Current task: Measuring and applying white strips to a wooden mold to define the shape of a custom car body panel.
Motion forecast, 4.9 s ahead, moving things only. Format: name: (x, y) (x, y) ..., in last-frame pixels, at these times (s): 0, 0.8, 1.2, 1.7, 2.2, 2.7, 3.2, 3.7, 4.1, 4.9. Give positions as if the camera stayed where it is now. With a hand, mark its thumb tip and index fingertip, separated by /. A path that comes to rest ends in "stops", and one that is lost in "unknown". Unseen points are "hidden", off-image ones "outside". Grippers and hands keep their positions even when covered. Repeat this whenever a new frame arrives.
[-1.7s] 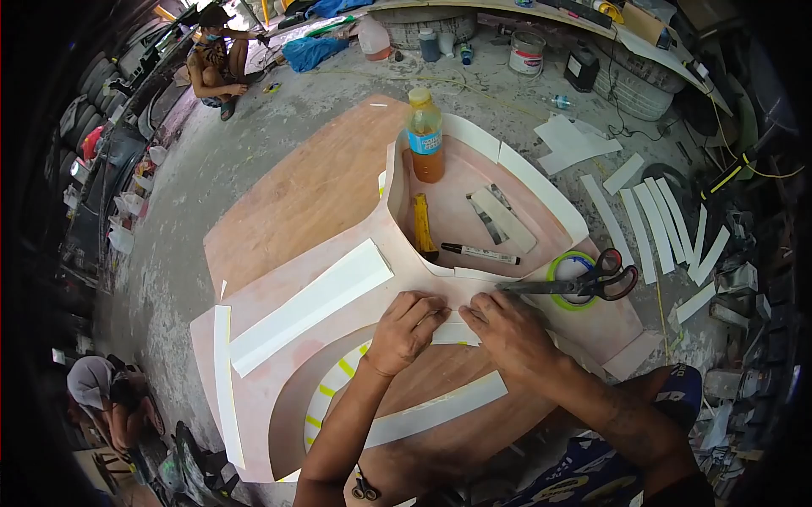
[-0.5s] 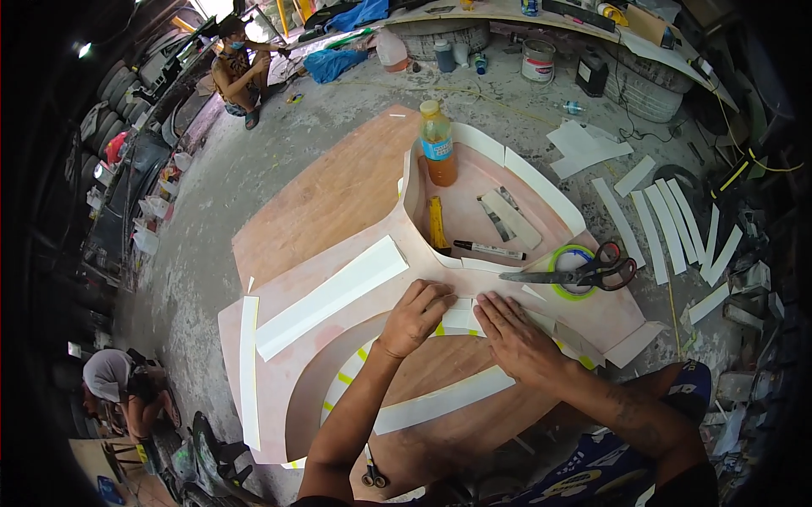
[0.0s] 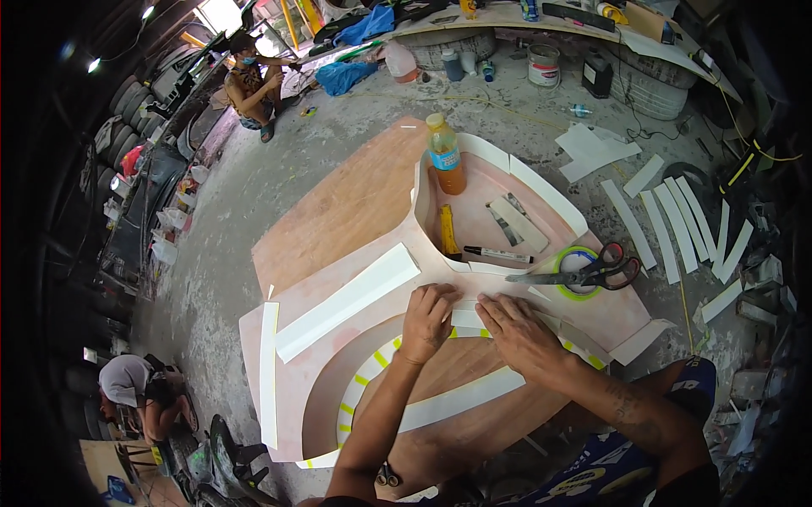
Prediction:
left hand: (451, 314)/(460, 299) (472, 312)/(478, 309) (472, 312)/(476, 312) (469, 309)/(474, 313) (464, 309)/(470, 314) (463, 307)/(468, 316) (463, 307)/(468, 316) (463, 305)/(469, 317) (437, 310)/(462, 314) (391, 460)/(377, 460)
right hand: (500, 334)/(485, 303) (501, 333)/(482, 294) (502, 333)/(483, 295) (501, 333)/(482, 294) (500, 333)/(475, 298) (492, 331)/(472, 299) (495, 328)/(473, 297) (502, 325)/(473, 297) (497, 328)/(486, 289) (508, 326)/(488, 282)

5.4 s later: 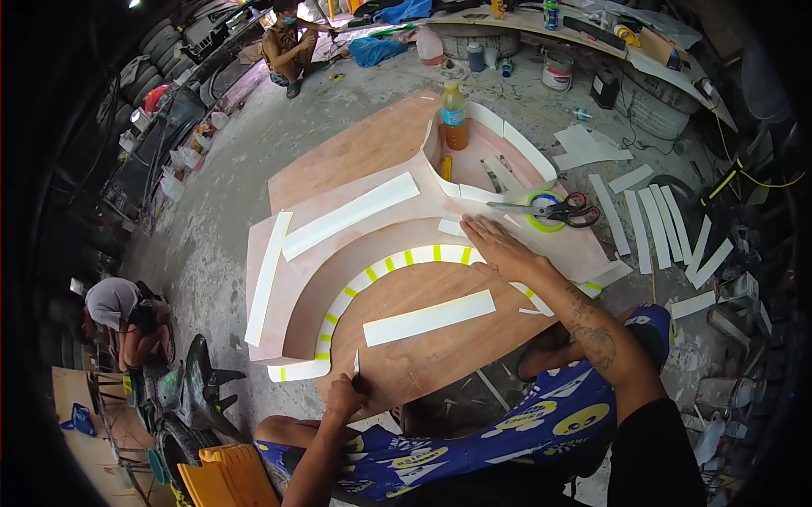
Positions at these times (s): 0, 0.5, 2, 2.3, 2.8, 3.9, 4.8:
small black and yellow scissors: (357, 375) (363, 378) (455, 264) (456, 260) (457, 258) (455, 260) (451, 264)
left hand: (363, 396)/(346, 382) (368, 399)/(353, 385) (456, 282)/(458, 283) (462, 274)/(463, 278) (464, 269)/(465, 277) (460, 274)/(461, 281) (458, 280)/(458, 287)

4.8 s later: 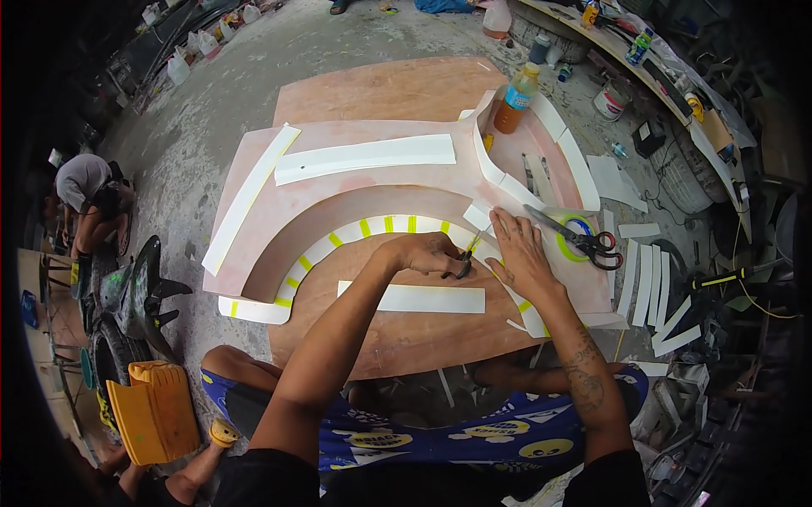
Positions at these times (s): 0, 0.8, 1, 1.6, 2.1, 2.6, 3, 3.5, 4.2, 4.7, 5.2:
small black and yellow scissors: (468, 253) (470, 251) (471, 251) (471, 251) (411, 333) (389, 340) (375, 352) (375, 352) (375, 352) (375, 352) (384, 346)
long white strip: (414, 298) (414, 298) (414, 298) (414, 298) (414, 298) (414, 298) (414, 298) (405, 287) (410, 291) (376, 268) (449, 299)
left hand: (466, 271)/(458, 275) (467, 267)/(466, 274) (466, 267)/(466, 273) (464, 268)/(467, 271) (404, 346)/(400, 331) (378, 358)/(384, 342) (365, 315)/(361, 310) (358, 302)/(359, 275) (351, 309)/(344, 284) (335, 278)/(325, 267) (370, 350)/(372, 339)
right hand: (493, 260)/(497, 212) (493, 261)/(498, 213) (493, 261)/(500, 213) (494, 262)/(504, 211) (490, 251)/(504, 204) (496, 219)/(499, 202) (497, 220)/(500, 200) (405, 304)/(402, 280) (390, 306)/(387, 278) (386, 276)/(387, 256) (439, 284)/(435, 257)

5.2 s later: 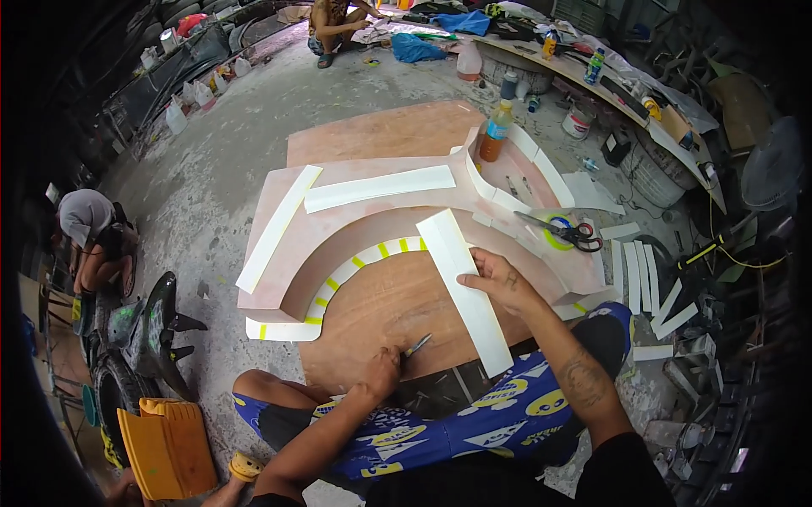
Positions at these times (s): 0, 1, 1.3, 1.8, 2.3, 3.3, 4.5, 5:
small black and yellow scissors: (410, 351) (399, 316) (401, 327) (405, 336) (406, 336) (410, 339) (389, 324) (363, 328)
long white strip: (466, 290) (467, 290) (465, 316) (456, 329) (454, 327) (453, 334) (426, 331) (460, 323)
small white strip piece: hidden hidden hidden hidden hidden hidden (412, 325) (464, 359)
left hand: (394, 362)/(395, 353) (398, 340)/(393, 314) (399, 352)/(400, 324) (388, 359)/(405, 333) (387, 360)/(405, 334) (391, 360)/(412, 339) (398, 326)/(396, 319) (456, 352)/(454, 349)
right hand: (457, 277)/(450, 260) (459, 280)/(449, 248) (456, 307)/(438, 272) (450, 325)/(429, 287) (447, 325)/(427, 286) (449, 333)/(425, 296) (426, 344)/(424, 329) (468, 375)/(475, 374)

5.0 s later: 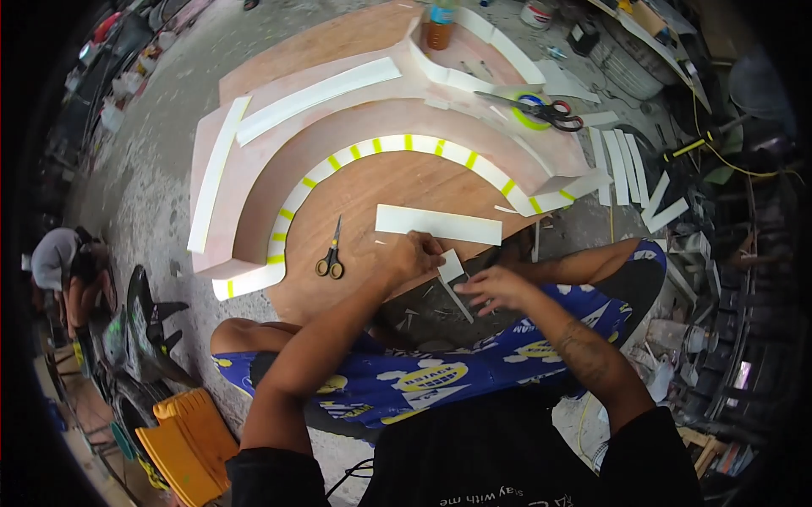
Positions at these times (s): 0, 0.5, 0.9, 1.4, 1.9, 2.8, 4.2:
left hand: (441, 259)/(437, 257) (452, 265)/(451, 261) (457, 258)/(445, 257) (458, 259)/(444, 257) (457, 258)/(443, 257) (455, 258)/(441, 257) (445, 267)/(432, 259)
right hand: (458, 284)/(465, 281) (461, 272)/(457, 272) (457, 272)/(454, 273) (458, 272)/(456, 272) (457, 273)/(466, 274) (461, 260)/(454, 266) (457, 260)/(452, 266)

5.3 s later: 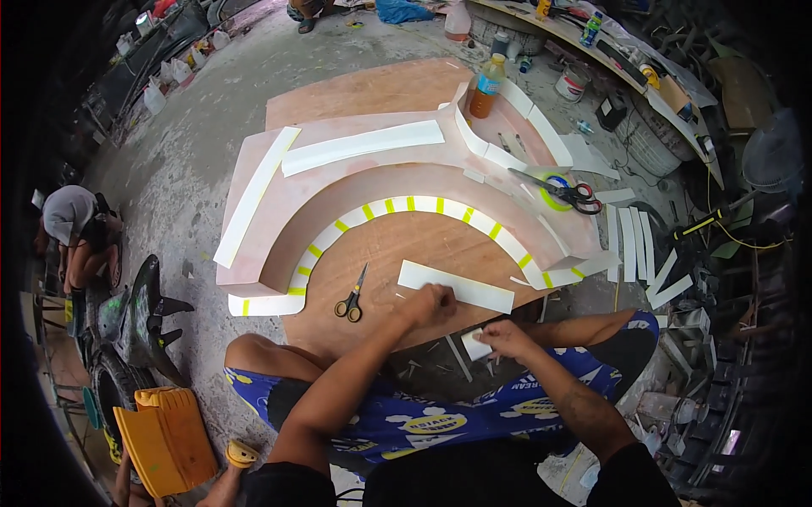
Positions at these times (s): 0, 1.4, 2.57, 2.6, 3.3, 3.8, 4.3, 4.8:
small white strip piece: (476, 343) (466, 195) stops
left hand: (449, 310)/(446, 305) (454, 193)/(456, 188) (460, 202)/(458, 197) stops
right hand: (472, 329)/(472, 334) (479, 206)/(486, 172) (480, 203)/(475, 187) (479, 203)/(475, 188) (473, 206)/(471, 190) stops

